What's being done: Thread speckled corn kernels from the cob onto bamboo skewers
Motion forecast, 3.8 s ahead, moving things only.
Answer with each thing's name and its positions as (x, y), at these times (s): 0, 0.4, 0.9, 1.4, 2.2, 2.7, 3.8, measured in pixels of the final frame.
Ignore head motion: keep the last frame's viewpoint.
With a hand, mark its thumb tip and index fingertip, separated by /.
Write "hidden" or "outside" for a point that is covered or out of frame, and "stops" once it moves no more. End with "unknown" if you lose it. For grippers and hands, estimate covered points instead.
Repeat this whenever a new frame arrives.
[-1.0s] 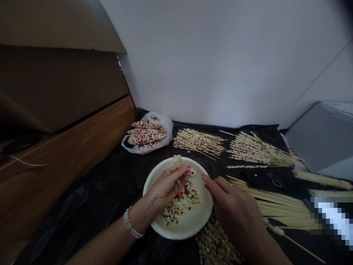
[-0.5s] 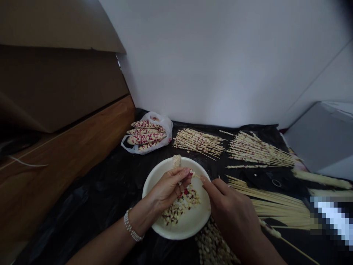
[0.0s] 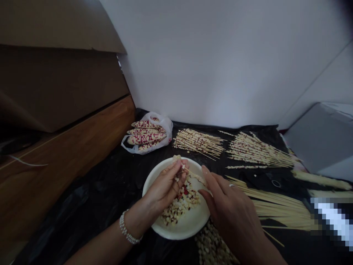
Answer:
bamboo skewer threaded with corn kernels: (212, 194) (202, 182) (194, 189) (211, 176) (219, 198) (219, 199) (221, 206)
handful of corn kernels: (179, 177) (159, 160) (163, 166) (169, 167) (176, 177) (176, 178) (178, 180)
left hand: (180, 162)/(184, 160) (156, 150)/(159, 149) (158, 156)/(160, 156) (172, 156)/(174, 153) (173, 158)/(187, 159) (175, 160)/(189, 161) (179, 164)/(193, 167)
right hand: (206, 189)/(204, 170) (215, 194)/(211, 191) (211, 204)/(199, 198) (220, 186)/(217, 168) (218, 197)/(203, 186) (217, 199)/(201, 187) (218, 207)/(202, 191)

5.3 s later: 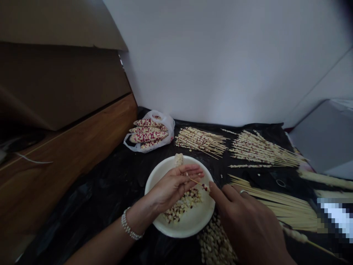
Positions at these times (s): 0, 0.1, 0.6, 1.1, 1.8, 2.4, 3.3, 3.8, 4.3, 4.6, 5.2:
bamboo skewer threaded with corn kernels: (231, 204) (233, 204) (235, 197) (235, 194) (236, 194) (234, 196) (224, 200) (242, 189) (235, 195) stops
handful of corn kernels: (184, 182) (184, 181) (181, 180) (181, 180) (182, 180) (182, 181) (178, 171) hidden hidden hidden (186, 201)
left hand: (194, 179)/(199, 167) (194, 174)/(197, 166) (189, 169)/(192, 164) (191, 171)/(192, 165) (190, 169)/(192, 166) (191, 170)/(192, 168) (172, 151)/(190, 153) (195, 173)/(202, 165) (210, 249)/(208, 211) (214, 240)/(200, 221) (200, 185)/(193, 198)
right hand: (229, 205)/(211, 186) (232, 204)/(212, 184) (232, 200)/(216, 179) (231, 196)/(216, 178) (232, 196)/(216, 178) (230, 197)/(216, 178) (222, 200)/(208, 184) (232, 189)/(221, 174) (226, 194)/(214, 178) (225, 193)/(214, 180) (224, 191)/(214, 177)

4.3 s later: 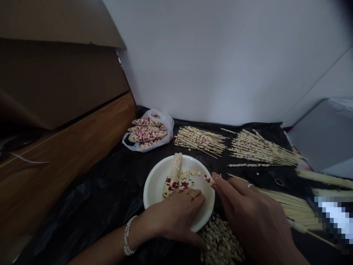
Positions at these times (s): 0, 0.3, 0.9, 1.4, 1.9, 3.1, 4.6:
bamboo skewer threaded with corn kernels: (234, 194) (232, 194) (234, 193) (233, 193) (224, 196) (228, 197) (222, 208)
handful of corn kernels: hidden hidden (185, 200) (180, 179) hidden (173, 187) (168, 192)
left hand: (209, 248)/(207, 210) (214, 239)/(200, 220) (199, 184)/(192, 197) (190, 172)/(191, 166) (205, 191)/(202, 199) (182, 177)/(183, 173) (175, 183)/(174, 177)
right hand: (225, 193)/(214, 177) (224, 193)/(213, 179) (223, 191)/(213, 176) (221, 191)/(213, 176) (221, 204)/(209, 185) (215, 194)/(210, 182) (216, 207)/(203, 190)

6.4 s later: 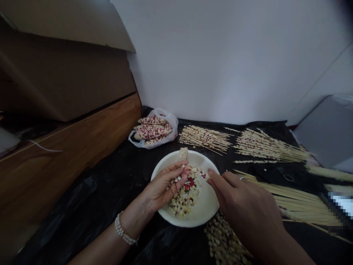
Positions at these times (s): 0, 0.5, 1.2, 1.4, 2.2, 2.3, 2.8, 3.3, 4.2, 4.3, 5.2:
left hand: (184, 170)/(186, 163) (184, 170)/(186, 164) (183, 171)/(183, 164) (184, 171)/(184, 165) (188, 174)/(189, 172) (188, 173)/(189, 171) (185, 176)/(188, 166) (182, 172)/(184, 163) (180, 170)/(182, 163) (181, 170)/(182, 164) (183, 171)/(183, 166)
right hand: (218, 185)/(210, 174) (222, 187)/(210, 174) (222, 190)/(209, 173) (222, 190)/(208, 173) (218, 191)/(206, 174) (219, 191)/(206, 174) (224, 189)/(210, 172) (221, 188)/(210, 173) (223, 191)/(209, 174) stops

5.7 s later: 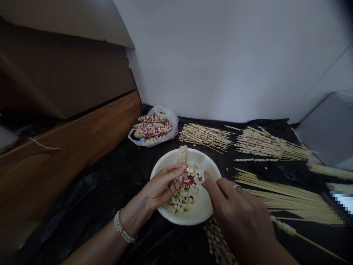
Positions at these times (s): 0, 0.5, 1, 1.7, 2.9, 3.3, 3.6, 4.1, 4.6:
bamboo skewer threaded with corn kernels: (227, 194) (227, 191) (210, 197) (207, 180) (223, 177) (225, 180) (225, 181) (225, 184) (220, 188)
handful of corn kernels: (174, 181) (176, 182) (166, 174) (164, 172) (174, 178) (173, 183) (173, 181) (171, 175) (172, 177)
left hand: (184, 169)/(185, 167) (186, 171)/(187, 169) (172, 158)/(172, 155) (164, 154)/(169, 150) (179, 173)/(188, 162) (184, 176)/(187, 163) (180, 168)/(183, 164) (173, 162)/(183, 156) (176, 167)/(185, 157)
right hand: (220, 193)/(206, 174) (219, 191)/(205, 173) (214, 187)/(211, 169) (221, 193)/(210, 180) (224, 187)/(210, 168) (223, 187)/(212, 171) (222, 186)/(212, 171) (220, 187)/(212, 175) (221, 191)/(210, 180)

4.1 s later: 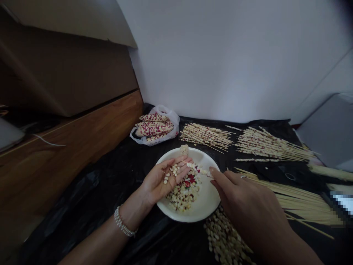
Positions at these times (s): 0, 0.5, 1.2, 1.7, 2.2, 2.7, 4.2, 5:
bamboo skewer threaded with corn kernels: (225, 181) (220, 185) (220, 186) (218, 188) (216, 190) (219, 188) (217, 189) (221, 183)
left hand: (175, 160)/(184, 155) (177, 164)/(187, 156) (182, 167)/(187, 156) (183, 167)/(188, 156) (182, 164)/(189, 157) (178, 162)/(187, 155) (175, 156)/(190, 156) (182, 167)/(183, 162)
right hand: (221, 184)/(213, 173) (222, 188)/(211, 178) (224, 193)/(212, 184) (224, 196)/(209, 177) (223, 197)/(207, 176) (227, 196)/(210, 177) (223, 197)/(206, 176) (221, 187)/(210, 174)

